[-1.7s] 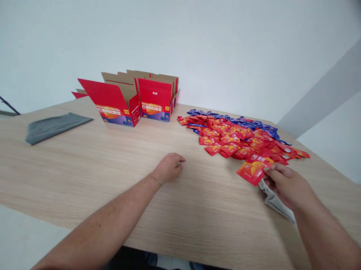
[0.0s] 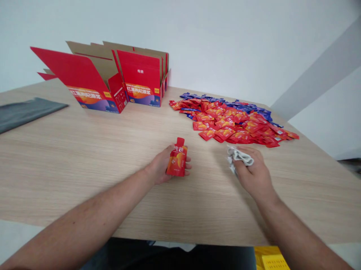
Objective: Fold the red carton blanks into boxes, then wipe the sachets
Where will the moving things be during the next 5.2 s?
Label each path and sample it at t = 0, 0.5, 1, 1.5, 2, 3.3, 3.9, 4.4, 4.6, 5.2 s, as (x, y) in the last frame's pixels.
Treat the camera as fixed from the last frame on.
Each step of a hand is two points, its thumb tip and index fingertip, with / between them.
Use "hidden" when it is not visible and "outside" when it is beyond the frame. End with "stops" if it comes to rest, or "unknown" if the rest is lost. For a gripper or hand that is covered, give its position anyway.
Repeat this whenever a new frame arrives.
white cloth: (239, 157) (167, 174) (177, 157) (185, 152) (179, 151) (172, 173) (186, 151) (196, 149) (175, 162) (189, 149)
red sachet: (178, 159) (176, 154) (177, 160) (174, 157) (177, 163) (173, 153) (178, 161) (183, 156) (180, 147) (183, 159)
left hand: (174, 145)/(187, 150) (173, 147)/(184, 153) (176, 148)/(187, 152) (172, 145)/(185, 148) (176, 143)/(189, 152) (171, 143)/(182, 148) (180, 145)/(187, 155) (188, 157)/(188, 155) (180, 150)/(183, 154) (179, 146)/(190, 152)
right hand: (236, 158)/(232, 152) (173, 179)/(164, 174) (177, 169)/(174, 158) (189, 158)/(185, 141) (185, 160)/(180, 154) (176, 172)/(174, 172) (190, 150)/(189, 148) (197, 151)/(197, 146) (177, 172)/(172, 166) (188, 152)/(187, 149)

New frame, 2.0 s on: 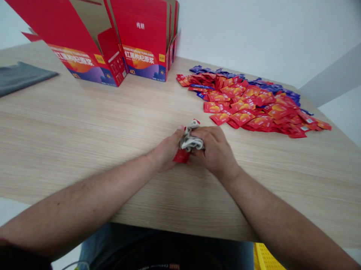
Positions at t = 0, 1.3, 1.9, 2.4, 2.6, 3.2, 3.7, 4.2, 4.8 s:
white cloth: (191, 138) (179, 167) (202, 138) (219, 136) (184, 153) (210, 135) (215, 130) (215, 129) (209, 130)
red sachet: (182, 150) (179, 137) (184, 148) (191, 143) (188, 131) (190, 146) (179, 134) (134, 106) (66, 89)
left hand: (182, 126)/(197, 137) (177, 126)/(189, 132) (187, 129)/(195, 142) (197, 144)/(196, 141) (187, 134)/(191, 139) (186, 130)/(199, 138) (186, 140)/(186, 129) (133, 118)/(130, 103) (70, 94)/(31, 72)
right hand: (192, 146)/(187, 140) (181, 160)/(179, 160) (199, 135)/(198, 132) (210, 137)/(210, 131) (182, 160)/(177, 154) (198, 138)/(196, 134) (212, 134)/(209, 129) (211, 134)/(211, 131) (209, 135)/(209, 132)

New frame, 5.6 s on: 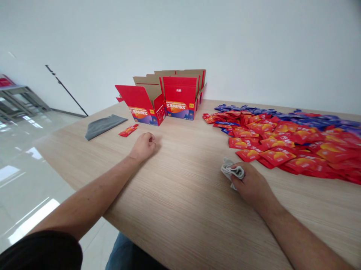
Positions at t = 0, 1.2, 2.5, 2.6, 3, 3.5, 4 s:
white cloth: (231, 172) (225, 179) (228, 173) (225, 177) (223, 181) (211, 190) (219, 181)
red sachet: (248, 155) (244, 153) (227, 186) (226, 188) (227, 187) (223, 169) (224, 165)
left hand: (152, 143)/(153, 140) (240, 156)/(237, 151) (219, 164)/(232, 174) (219, 165)/(231, 176) (219, 165)/(230, 178) (212, 162)/(231, 173) (212, 161)/(227, 170)
right hand: (232, 174)/(230, 170) (232, 185)/(227, 178) (224, 184)/(217, 171) (223, 184)/(218, 175) (223, 183)/(220, 180) (214, 192)/(210, 187) (218, 187)/(215, 182)

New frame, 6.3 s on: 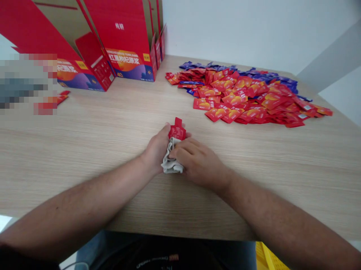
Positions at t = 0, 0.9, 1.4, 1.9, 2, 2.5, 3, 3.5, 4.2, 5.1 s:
white cloth: (173, 157) (211, 123) (199, 135) (196, 137) (191, 138) (187, 139) (187, 139) (208, 118) (183, 147) (180, 150)
red sachet: (177, 134) (172, 129) (70, 94) (64, 97) stops
red sachet: (215, 114) (215, 114) (215, 114) (215, 114) (215, 114) (217, 113) (203, 111) (182, 136) (187, 132) (178, 128)
left hand: (172, 125)/(187, 129) (176, 137)/(180, 127) (74, 107)/(69, 92) (83, 93)/(82, 78) (121, 103)/(125, 93) (213, 114)/(209, 108) (206, 111)/(204, 107) (174, 120)/(186, 127) (181, 124)/(194, 137) (171, 123)/(190, 129)
right hand: (177, 157)/(172, 157) (209, 124)/(211, 121) (196, 133)/(197, 131) (199, 138)/(194, 133) (197, 142)/(190, 137) (193, 145)/(189, 138) (192, 145)/(191, 139) (206, 127)/(202, 118) (187, 145)/(181, 141) (182, 153)/(177, 150)

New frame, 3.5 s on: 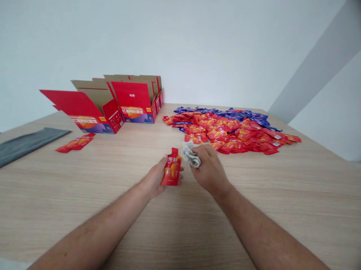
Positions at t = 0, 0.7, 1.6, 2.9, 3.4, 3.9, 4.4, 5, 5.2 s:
white cloth: (191, 154) (173, 178) (171, 181) (200, 154) (173, 176) (176, 170) (192, 155) (191, 163) (191, 163)
red sachet: (172, 169) (173, 167) (168, 163) (176, 173) (171, 171) (169, 170) (178, 182) (127, 148) (95, 141)
left hand: (167, 155)/(177, 161) (169, 160)/(182, 169) (165, 158)/(179, 162) (180, 174)/(182, 167) (169, 160)/(176, 165) (169, 159)/(178, 161) (180, 167)/(188, 171) (127, 157)/(131, 151) (102, 146)/(99, 138)
right hand: (191, 161)/(187, 154) (176, 176)/(171, 174) (173, 185)/(168, 182) (195, 155)/(196, 153) (173, 183)/(169, 181) (174, 178)/(170, 175) (188, 160)/(187, 156) (188, 163)/(188, 160) (189, 163)/(188, 160)

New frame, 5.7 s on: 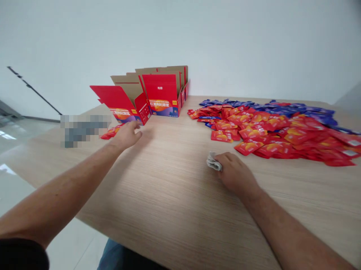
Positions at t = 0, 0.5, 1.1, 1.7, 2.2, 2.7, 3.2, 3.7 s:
white cloth: (213, 162) (211, 166) (211, 166) (230, 151) (204, 166) (196, 181) (197, 177) (208, 169)
red sachet: (224, 136) (224, 136) (218, 136) (202, 161) (202, 170) (199, 162) (204, 163) (203, 182)
left hand: (141, 132)/(142, 125) (209, 138)/(213, 133) (213, 142)/(211, 138) (198, 162)/(206, 154) (199, 155)/(208, 160) (196, 153)/(210, 157) (200, 155)/(211, 161) (205, 160)/(215, 167)
right hand: (220, 166)/(214, 160) (219, 169)/(214, 165) (220, 169)/(214, 165) (231, 154)/(228, 148) (205, 172)/(200, 168) (203, 179)/(196, 176) (204, 176)/(198, 172) (211, 166)/(210, 162)

